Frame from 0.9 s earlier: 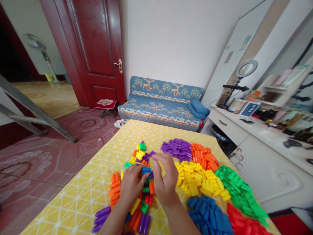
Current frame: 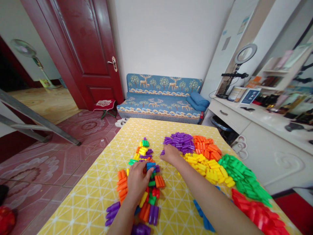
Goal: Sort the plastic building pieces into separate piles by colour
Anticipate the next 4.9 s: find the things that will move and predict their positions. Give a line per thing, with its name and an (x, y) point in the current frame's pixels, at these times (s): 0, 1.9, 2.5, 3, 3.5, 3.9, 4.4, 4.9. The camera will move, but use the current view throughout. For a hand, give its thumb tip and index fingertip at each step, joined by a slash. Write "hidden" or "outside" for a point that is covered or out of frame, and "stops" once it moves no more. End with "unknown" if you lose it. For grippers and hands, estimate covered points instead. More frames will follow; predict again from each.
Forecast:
purple building piece: (163, 153) (171, 152) stops
purple building piece: (157, 168) (157, 170) (157, 170) (157, 169) (158, 167) (172, 141) hidden hidden
blue building piece: (151, 166) (150, 166) (150, 166) (151, 166) (151, 166) (150, 166) (150, 166) (155, 174)

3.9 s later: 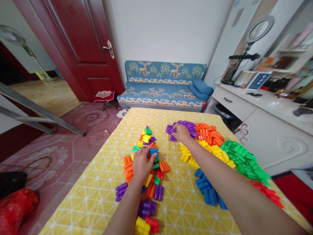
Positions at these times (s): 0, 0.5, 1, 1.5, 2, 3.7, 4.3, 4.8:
blue building piece: (154, 151) (154, 152) (159, 158) (224, 184) (216, 182) hidden hidden hidden
right hand: (173, 134)/(173, 130) (165, 140)/(163, 137) (160, 160)/(159, 153) (223, 186)/(222, 178) (214, 184)/(211, 179) unknown

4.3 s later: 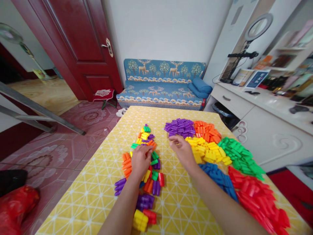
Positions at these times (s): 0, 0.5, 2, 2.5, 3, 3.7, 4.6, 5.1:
green building piece: (155, 155) (155, 161) (158, 159) (159, 156) (158, 154) (162, 154) (248, 150) hidden
green building piece: (135, 146) (135, 146) (147, 148) (148, 157) hidden hidden hidden hidden
left hand: (151, 151)/(154, 148) (150, 147)/(152, 144) (147, 151)/(147, 147) (157, 156)/(159, 152) (158, 157)/(160, 151) (158, 156)/(159, 155) stops
right hand: (173, 142)/(171, 138) (157, 165)/(152, 159) (157, 161)/(158, 158) (156, 159)/(157, 153) (160, 157)/(159, 151) (167, 155)/(165, 152) (248, 150)/(248, 150) (254, 151)/(253, 152)

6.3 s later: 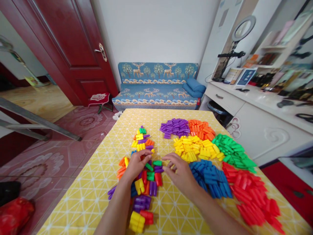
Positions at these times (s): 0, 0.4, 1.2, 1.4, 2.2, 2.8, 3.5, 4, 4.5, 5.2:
green building piece: (143, 131) (143, 131) (145, 132) (149, 135) (156, 137) stops
heap of mixed-colour building pieces: (141, 179) (141, 179) (140, 176) (140, 175) (143, 174) (146, 176) stops
yellow building piece: hidden hidden (153, 154) (153, 154) (153, 154) (154, 157) (160, 148) (183, 139) hidden hidden
left hand: (151, 155)/(153, 154) (151, 155)/(153, 153) (150, 134)/(148, 128) (152, 137)/(152, 133) (132, 146)/(133, 142) (142, 147)/(143, 141) stops
right hand: (167, 165)/(163, 160) (160, 155)/(158, 152) (161, 154)/(158, 152) (161, 154)/(159, 151) (159, 155)/(159, 146) (158, 159)/(156, 148) (163, 151)/(164, 149) (188, 142)/(189, 141) (181, 143)/(179, 141) (158, 156)/(155, 154)

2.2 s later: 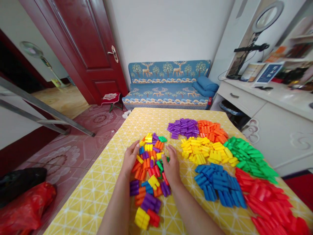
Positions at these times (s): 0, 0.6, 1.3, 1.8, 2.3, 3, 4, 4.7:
yellow building piece: (160, 155) (160, 156) (166, 148) (191, 141) hidden hidden hidden hidden
left hand: (140, 145)/(141, 141) (149, 146)/(150, 140) (149, 146)/(151, 141) (150, 145)/(151, 142) (150, 146)/(151, 142) (149, 146)/(151, 141) (148, 147)/(150, 142) (148, 149)/(150, 144)
right hand: (165, 155)/(166, 146) (164, 159)/(162, 148) (170, 151)/(170, 149) (196, 143)/(198, 143) (188, 144)/(187, 142) (164, 156)/(161, 154) (162, 156)/(163, 143) (163, 154)/(160, 148)

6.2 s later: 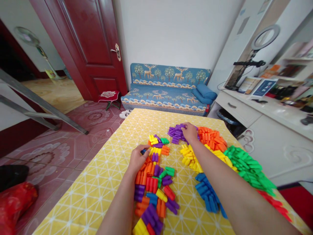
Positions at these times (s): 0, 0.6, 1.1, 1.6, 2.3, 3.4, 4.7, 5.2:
yellow building piece: (158, 151) (157, 150) (156, 152) (155, 154) (195, 144) hidden hidden hidden
yellow building piece: (153, 151) (152, 150) (151, 152) (150, 153) (150, 152) (152, 153) (183, 147) (193, 147)
left hand: (149, 149)/(150, 147) (149, 153)/(152, 147) (152, 156)/(154, 145) (152, 156)/(155, 147) (152, 155)/(155, 147) (152, 155)/(155, 148) (155, 154)/(156, 153) (155, 154)/(156, 152)
right hand: (183, 128)/(182, 124) (163, 153)/(158, 148) (162, 158)/(155, 149) (160, 155)/(157, 152) (199, 145)/(200, 142) (160, 159)/(159, 149) (186, 149)/(186, 146) (199, 150)/(197, 147)

